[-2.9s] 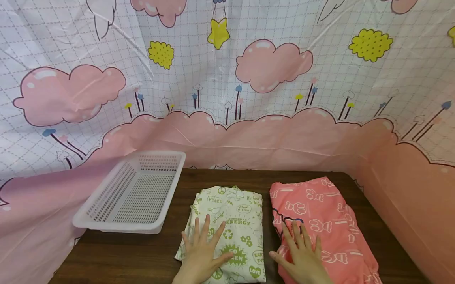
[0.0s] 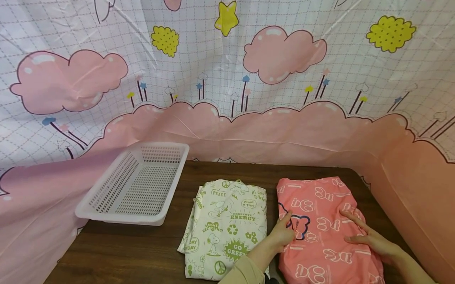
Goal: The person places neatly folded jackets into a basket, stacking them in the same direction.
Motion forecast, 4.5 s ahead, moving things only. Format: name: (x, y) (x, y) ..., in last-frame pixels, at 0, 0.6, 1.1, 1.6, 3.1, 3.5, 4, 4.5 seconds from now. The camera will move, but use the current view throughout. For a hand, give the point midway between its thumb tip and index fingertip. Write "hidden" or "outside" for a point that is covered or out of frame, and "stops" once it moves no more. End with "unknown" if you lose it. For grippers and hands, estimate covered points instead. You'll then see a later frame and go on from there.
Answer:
folded pink jacket with white bunny print: (324, 228) (328, 228) (331, 224) (315, 215) (218, 188) (195, 181) (171, 174) (151, 170)
left hand: (296, 222) (298, 216) (300, 201) (283, 191) (195, 166) (176, 159) (152, 152) (136, 145)
right hand: (344, 221) (349, 216) (356, 207) (343, 196) (246, 167) (226, 160) (200, 152) (181, 146)

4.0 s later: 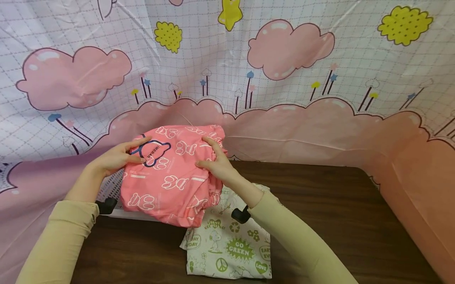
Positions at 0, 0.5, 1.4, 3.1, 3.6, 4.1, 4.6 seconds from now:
folded pink jacket with white bunny print: (173, 171) (154, 166) (141, 174) (150, 174) (150, 174) (148, 175) (144, 174)
left hand: (154, 149) (139, 142) (124, 154) unknown
right hand: (203, 149) (183, 143) (169, 159) (165, 174) (165, 169) (179, 159) (217, 169)

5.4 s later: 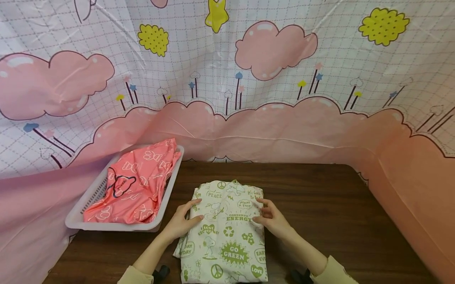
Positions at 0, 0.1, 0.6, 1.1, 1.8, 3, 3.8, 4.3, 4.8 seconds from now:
folded white jacket with green print: (224, 230) (224, 230) (224, 230) (223, 232) (223, 234) (215, 217) (186, 195) (164, 183) (142, 178)
left hand: (206, 207) (206, 208) (208, 209) (213, 212) (215, 215) (203, 194) (175, 175) (155, 165) (138, 162)
right hand: (257, 207) (258, 210) (255, 210) (249, 213) (249, 215) (244, 196) (217, 174) (197, 162) (176, 158)

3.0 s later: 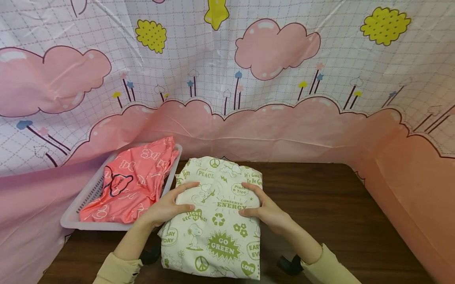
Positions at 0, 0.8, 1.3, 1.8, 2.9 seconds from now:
folded white jacket with green print: (214, 217) (184, 194) (162, 182) (140, 177) hidden
left hand: (202, 193) (173, 174) (153, 164) (136, 160) unknown
right hand: (243, 196) (216, 173) (196, 161) (174, 157) unknown

